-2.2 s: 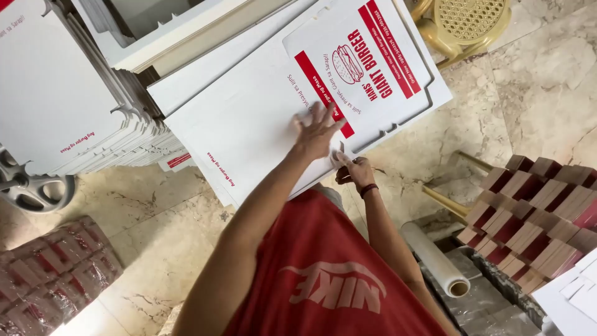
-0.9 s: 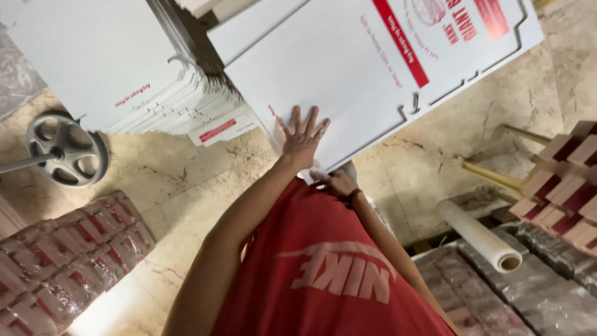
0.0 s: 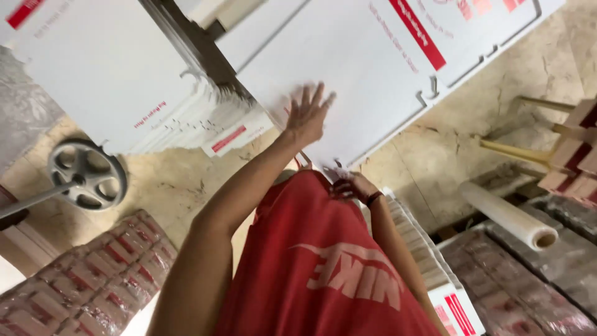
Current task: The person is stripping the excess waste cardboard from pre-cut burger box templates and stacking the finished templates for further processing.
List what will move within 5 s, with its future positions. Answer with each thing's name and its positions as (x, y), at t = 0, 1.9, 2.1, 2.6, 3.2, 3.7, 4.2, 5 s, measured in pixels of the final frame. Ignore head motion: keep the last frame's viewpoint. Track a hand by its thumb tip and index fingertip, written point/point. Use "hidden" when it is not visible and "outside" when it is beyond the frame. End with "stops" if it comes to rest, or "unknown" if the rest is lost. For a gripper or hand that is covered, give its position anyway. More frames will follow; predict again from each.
printed burger box templates: (382, 51) (533, 104) (467, 74) (375, 43) (365, 55) (374, 36) (372, 31) (364, 42)
left hand: (319, 125)/(332, 97) (308, 121)/(291, 103) (292, 119)/(271, 107) (270, 93)/(236, 87) (335, 50)/(301, 23) (500, 3)/outside outside (497, 18)/outside
right hand: (334, 171)/(335, 182) outside outside outside outside outside outside (523, 19)/(530, 21)

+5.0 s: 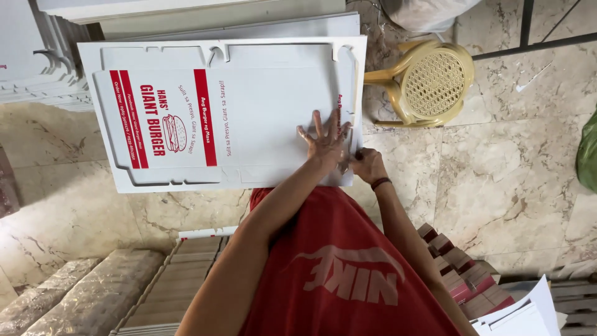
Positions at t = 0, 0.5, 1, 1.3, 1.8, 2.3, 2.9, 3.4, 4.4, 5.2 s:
printed burger box templates: (227, 115) (229, 110) (232, 107) (231, 109) (227, 96) (241, 108) (258, 114) (254, 114) (266, 116) (247, 125)
left hand: (326, 153)/(347, 124) (338, 151)/(349, 113) (327, 151)/(347, 119) (329, 153)/(348, 120) (327, 144)/(347, 116) (280, 158)/(289, 131) (249, 174)/(262, 141) (240, 166)/(265, 135) (103, 84)/(102, 57) (135, 168)/(125, 166)
right hand: (349, 162)/(355, 165) (357, 154)/(366, 161) (341, 164)/(345, 171) (347, 159)/(340, 171) (347, 163)/(342, 172) (322, 162)/(315, 169) (259, 175)/(259, 176) (247, 172)/(247, 193) (362, 146)/(374, 143) (359, 137)/(368, 133)

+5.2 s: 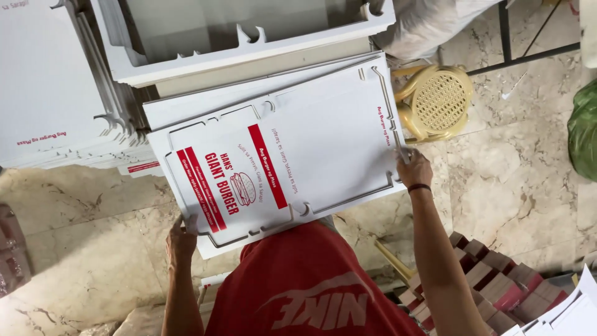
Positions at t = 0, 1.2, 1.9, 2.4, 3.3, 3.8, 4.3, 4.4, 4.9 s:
white waste cardboard frame: hidden (291, 158) (288, 162) (276, 114) outside outside outside outside outside
left hand: (198, 212)/(183, 213) (195, 221)/(187, 223) (112, 242)/(114, 250) (88, 161)/(86, 159) (115, 24)/(113, 33) (161, 72)/(125, 8) (159, 76)/(154, 72) (157, 75)/(155, 71) (157, 72)/(153, 67)
right hand: (398, 156)/(404, 150) (394, 118)/(398, 118) (438, 84)/(441, 78) (436, 46)/(442, 54) outside (343, 26)/outside (348, 36)/(346, 20) (346, 27)/(350, 13) (350, 50)/(351, 36)

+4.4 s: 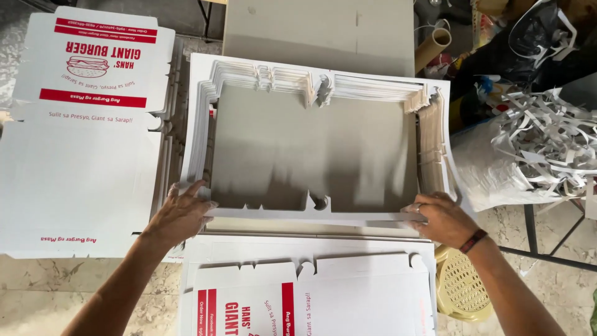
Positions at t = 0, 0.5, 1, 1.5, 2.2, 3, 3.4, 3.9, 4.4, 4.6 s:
printed burger box templates: (308, 301) (308, 301) (308, 301) (308, 301) (285, 330) (136, 294) (102, 123) (77, 154) stops
white waste cardboard frame: (317, 143) (318, 145) (322, 143) (310, 167) stops
pre-cut printed cardboard sheets: hidden hidden hidden hidden hidden (340, 296) (340, 296) (340, 296) (305, 288) (302, 275)
left hand: (212, 216)/(211, 210) (214, 216)/(211, 207) (208, 216)/(207, 207) (186, 312)/(151, 286) outside/(142, 322) outside unknown
right hand: (407, 228)/(411, 214) (397, 231)/(400, 219) (403, 228)/(406, 223) (426, 305)/(443, 291) outside outside (110, 244)/(132, 227) (78, 298)/(97, 318) outside outside

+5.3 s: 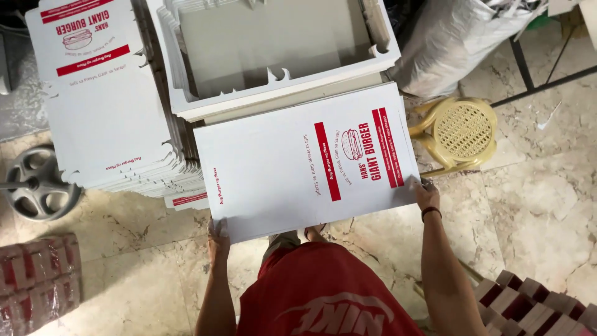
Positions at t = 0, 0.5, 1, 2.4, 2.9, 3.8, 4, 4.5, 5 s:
pre-cut printed cardboard sheets: (308, 161) (312, 190) (320, 197) (329, 176) (323, 173) (308, 181) (302, 180) stops
left hand: (223, 217)/(211, 216) (219, 222)/(200, 216) (234, 149)/(226, 147) (217, 200)/(213, 198) (212, 206)/(215, 203) (209, 202)/(205, 197) (215, 198)/(210, 196) (215, 244)/(228, 230) (277, 231)/(276, 225)
right hand: (416, 181)/(418, 177) (417, 195)/(426, 192) (358, 129)/(357, 121) (412, 196)/(424, 199) (411, 196)/(426, 198) (411, 199)/(426, 200) (411, 201)/(425, 200) (409, 198)/(424, 198) (442, 210)/(436, 216)

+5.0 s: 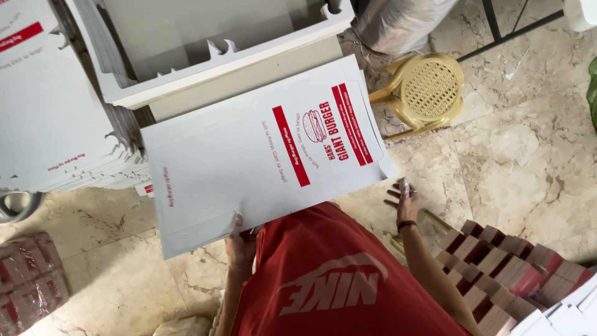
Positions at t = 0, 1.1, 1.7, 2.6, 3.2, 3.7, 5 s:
left hand: (241, 215)/(240, 208) (266, 223)/(261, 233) (328, 166)/(314, 127) (307, 120)/(309, 91) (307, 151)/(323, 119) (274, 192)/(297, 169) (270, 200)/(301, 191)
right hand: (402, 176)/(398, 181) (373, 177)/(367, 176) (356, 187)/(350, 190) (346, 79)/(348, 101) (333, 65)/(339, 85) (392, 190)/(396, 182) (297, 210)/(300, 211)

